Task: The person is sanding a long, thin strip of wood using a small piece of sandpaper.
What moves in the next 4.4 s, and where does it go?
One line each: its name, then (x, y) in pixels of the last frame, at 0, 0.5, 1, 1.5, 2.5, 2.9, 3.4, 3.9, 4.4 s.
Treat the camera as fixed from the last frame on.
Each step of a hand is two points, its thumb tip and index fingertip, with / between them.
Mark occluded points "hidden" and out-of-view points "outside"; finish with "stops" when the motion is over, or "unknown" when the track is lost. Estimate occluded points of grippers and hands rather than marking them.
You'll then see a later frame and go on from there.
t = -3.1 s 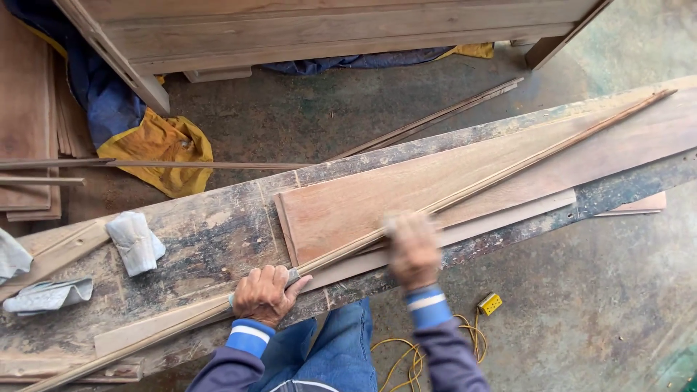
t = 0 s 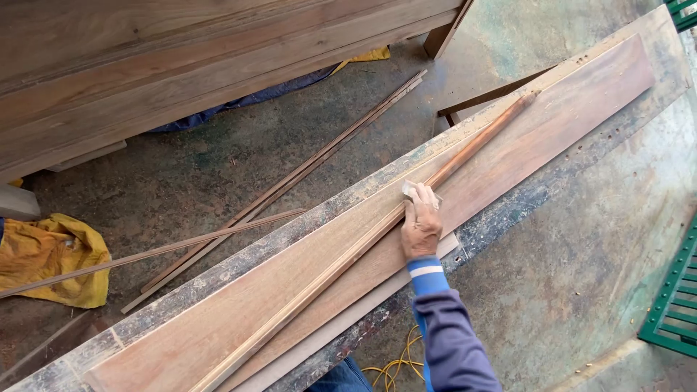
long thin wooden strip: hidden hidden hidden (300, 300) (225, 375) outside outside (202, 391) (279, 318)
small folded piece of sandpaper: (415, 192) (422, 200) (379, 220) (347, 241) (262, 339) outside outside outside (206, 391)
right hand: (402, 206)/(393, 203) (405, 217)/(396, 218) (368, 237)/(364, 223) (339, 256)/(335, 246) (256, 359)/(244, 349) outside outside outside (221, 387)/(213, 374)

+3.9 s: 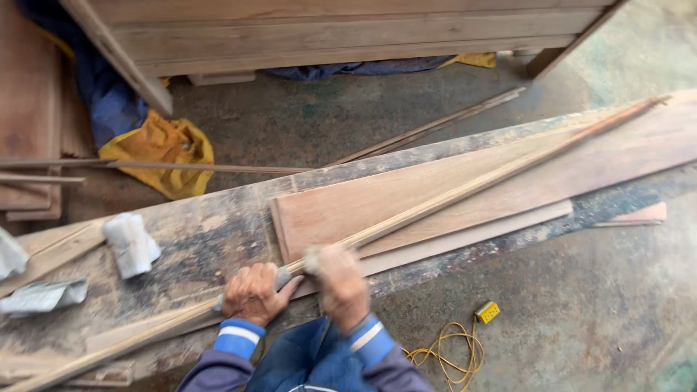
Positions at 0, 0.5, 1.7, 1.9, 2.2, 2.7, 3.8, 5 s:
long thin wooden strip: (348, 244) (406, 217) (427, 213) (420, 222) (424, 214) (420, 212) (315, 267) (403, 228)
small folded piece of sandpaper: (317, 259) (379, 229) (537, 139) (474, 179) (555, 136) (539, 146) (417, 208) (515, 163)
small blue-gray gripping cloth: (222, 303) (276, 279) (267, 290) (265, 291) (261, 292) (266, 284) (224, 308) (249, 309)
left hand: (297, 278)/(272, 279) (295, 281)/(267, 285) (286, 292)/(259, 290) (283, 295)/(257, 291) (280, 293)/(255, 291) (287, 286)/(259, 289) (300, 283)/(270, 287) (323, 281)/(295, 282)
right hand: (329, 267)/(326, 250) (391, 230)/(385, 219) (532, 151)/(525, 152) (487, 180)/(483, 170) (543, 146)/(530, 149) (528, 154)/(523, 150) (400, 222)/(399, 218) (511, 178)/(509, 165)

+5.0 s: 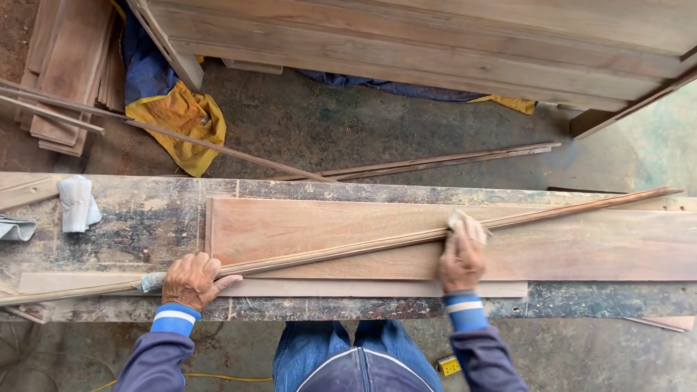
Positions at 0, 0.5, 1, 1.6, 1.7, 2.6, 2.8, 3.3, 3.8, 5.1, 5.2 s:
long thin wooden strip: (338, 252) (318, 252) (327, 254) (311, 255) (307, 255) (258, 264) (247, 266) (228, 269) (230, 269) (254, 264) (256, 263)
small folded piece of sandpaper: (458, 221) (421, 224) (389, 247) (359, 254) (371, 250) (310, 264) (259, 271) (231, 281) (255, 276) (309, 267) (313, 266)
right hand: (450, 235)/(452, 221) (417, 235)/(416, 225) (405, 253)/(389, 237) (373, 259)/(361, 245) (380, 255)/(367, 242) (321, 268)/(304, 256) (277, 271)/(262, 259) (249, 285)/(233, 267) (266, 282)/(248, 266) (318, 275)/(304, 258) (322, 273)/(308, 258)

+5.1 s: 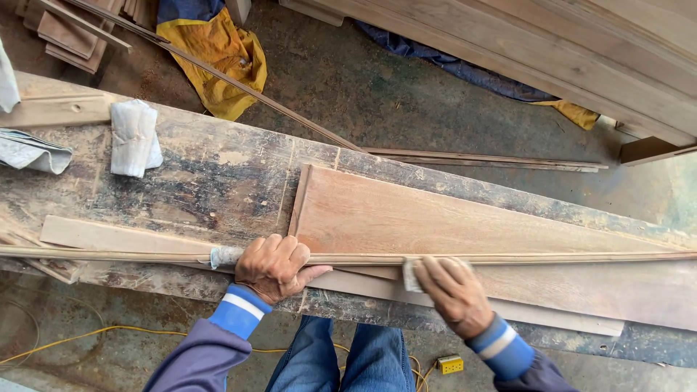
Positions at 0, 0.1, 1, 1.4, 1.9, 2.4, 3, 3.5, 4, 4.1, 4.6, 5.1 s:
long thin wooden strip: (354, 259) (357, 258) (428, 251) (441, 249) (448, 251) (439, 250) (390, 253) (351, 257) (359, 255) (365, 256) (411, 250) (428, 251)
small folded piece of sandpaper: (415, 273) (418, 272) (499, 259) (495, 257) (533, 250) (500, 254) (455, 265) (414, 267) (429, 263) (446, 262) (492, 256) (510, 256)
right hand: (423, 284)/(412, 262) (426, 282)/(414, 261) (511, 272)/(497, 249) (513, 267)/(498, 245) (553, 260)/(536, 238) (516, 266)/(502, 242) (471, 278)/(453, 254) (421, 278)/(406, 257) (444, 276)/(425, 255) (458, 273)/(442, 254) (503, 266)/(482, 248) (515, 272)/(503, 247)

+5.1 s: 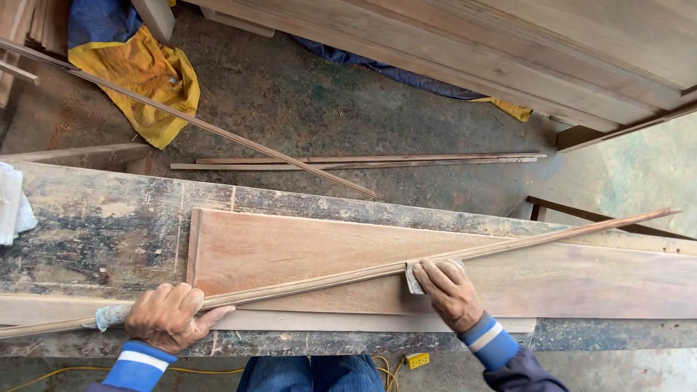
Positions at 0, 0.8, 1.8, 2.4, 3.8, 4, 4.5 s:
long thin wooden strip: (338, 279) (331, 280) (287, 299) (296, 296) (340, 282) stops
small folded piece of sandpaper: (417, 275) (379, 284) (329, 301) (293, 302) (368, 295) (431, 275) (422, 281)
left hand: (229, 310)/(196, 303) (230, 309)/(195, 306) (228, 315)/(191, 314) (226, 315)/(190, 316) (235, 313)/(198, 310) stops
right hand: (423, 290)/(408, 269) (386, 298)/(372, 273) (337, 313)/(318, 293) (311, 316)/(290, 294) (383, 294)/(375, 282) (429, 283)/(421, 269) (430, 285)/(424, 271)

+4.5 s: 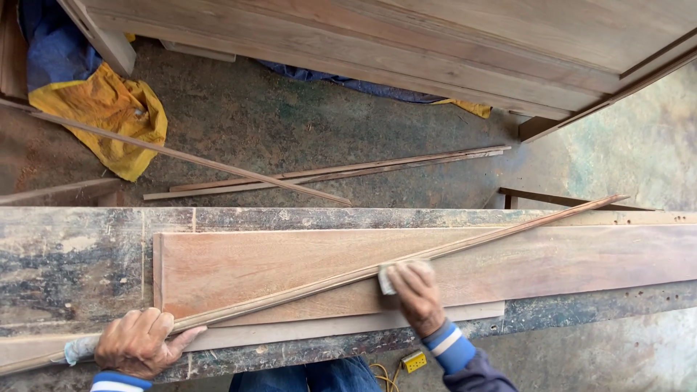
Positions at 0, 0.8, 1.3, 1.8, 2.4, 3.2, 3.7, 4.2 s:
long thin wooden strip: (316, 286) (290, 284) (174, 314) (187, 314) (184, 314) (179, 315) (177, 316) (169, 318)
small folded piece of sandpaper: (390, 278) (461, 263) (318, 298) (286, 312) (219, 322) (227, 316) (208, 325) (169, 335)
small blue-gray gripping cloth: (81, 348) (70, 340) (46, 339) outside outside outside outside outside
left hand: (203, 328)/(165, 328) (201, 318)/(171, 311) (163, 333)/(132, 319) (67, 351)/(35, 349) (68, 355)/(31, 353) (72, 352)/(35, 351) (72, 352)/(36, 351) (75, 351)/(34, 356)
right hand: (399, 280)/(391, 267) (461, 273)/(454, 258) (327, 303)/(315, 292) (297, 313)/(285, 302) (231, 323)/(212, 311) (233, 322)/(212, 306) (228, 334)/(203, 313) (186, 343)/(165, 322)

